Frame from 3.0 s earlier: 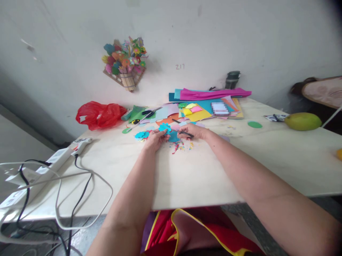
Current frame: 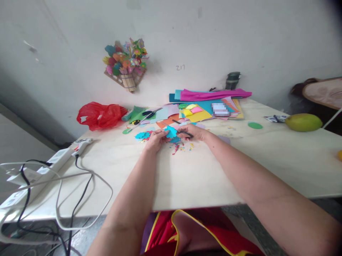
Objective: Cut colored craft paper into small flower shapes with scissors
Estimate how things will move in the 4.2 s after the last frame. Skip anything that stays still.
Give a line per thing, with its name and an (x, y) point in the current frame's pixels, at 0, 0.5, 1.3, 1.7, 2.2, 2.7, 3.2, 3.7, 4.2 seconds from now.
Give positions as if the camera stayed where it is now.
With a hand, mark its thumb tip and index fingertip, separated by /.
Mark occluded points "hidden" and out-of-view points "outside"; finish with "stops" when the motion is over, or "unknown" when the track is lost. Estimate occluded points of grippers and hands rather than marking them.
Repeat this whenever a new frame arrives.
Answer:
black-handled scissors: (181, 132) (180, 131) (179, 131) (180, 130) (183, 121) (180, 123) (176, 125) (180, 123) (176, 125)
right hand: (176, 137)/(177, 136) (175, 137)/(178, 137) (174, 137)/(177, 136) (176, 135)/(179, 135) (178, 128)/(179, 123) (177, 130)/(176, 125) (175, 134)/(173, 127) (175, 130)/(176, 123) (173, 133)/(173, 127)

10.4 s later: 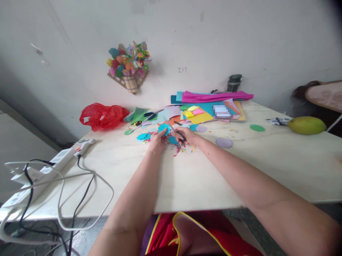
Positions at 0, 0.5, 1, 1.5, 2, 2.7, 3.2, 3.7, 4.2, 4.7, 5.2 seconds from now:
black-handled scissors: (176, 132) (178, 130) (179, 133) (179, 132) (179, 133) (181, 125) (180, 126) (180, 131) (181, 133) stops
blue paper flower: (165, 129) (167, 130) (168, 133) (169, 133) (169, 132) (174, 137) (168, 130) stops
left hand: (167, 128)/(165, 128) (168, 130)/(167, 130) (170, 133)/(169, 132) (171, 133)/(170, 132) (171, 132)/(169, 132) (178, 138)/(176, 138) (171, 132)/(170, 132) stops
right hand: (170, 133)/(174, 136) (173, 133)/(178, 137) (174, 135)/(179, 138) (174, 135)/(179, 138) (174, 135)/(179, 138) (177, 133)/(178, 126) (175, 134)/(176, 129) (176, 134)/(180, 137) (177, 138)/(182, 139) stops

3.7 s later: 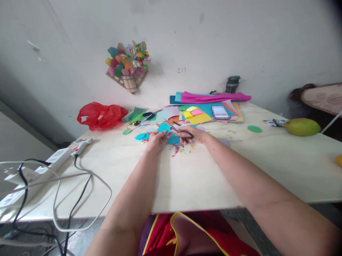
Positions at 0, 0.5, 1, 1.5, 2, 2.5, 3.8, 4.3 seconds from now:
blue paper flower: (165, 128) (166, 129) (166, 130) (166, 130) (165, 130) (166, 131) (169, 133) (171, 133)

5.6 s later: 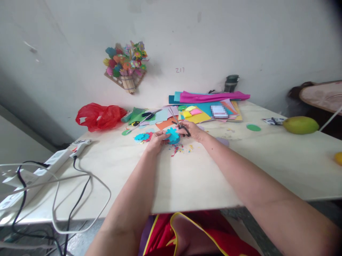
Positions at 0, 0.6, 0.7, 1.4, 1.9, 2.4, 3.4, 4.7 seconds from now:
black-handled scissors: (179, 125) (179, 125) (179, 125) (180, 125) (181, 124) (179, 125) (179, 126) (175, 131)
blue paper flower: (172, 134) (172, 135) (171, 134) (172, 137) (172, 135) (170, 133) (170, 133) (163, 129)
left hand: (171, 134)/(168, 136) (170, 134)/(166, 135) (170, 133)/(166, 134) (173, 135)/(168, 136) (172, 136)/(170, 135) (170, 133)/(168, 133) (170, 133)/(168, 134) (164, 129)/(158, 133)
right hand: (176, 132)/(176, 128) (176, 133)/(175, 127) (175, 134)/(175, 128) (176, 131)/(177, 126) (177, 130)/(177, 125) (176, 132)/(176, 127) (176, 131)/(176, 126) (170, 134)/(174, 137)

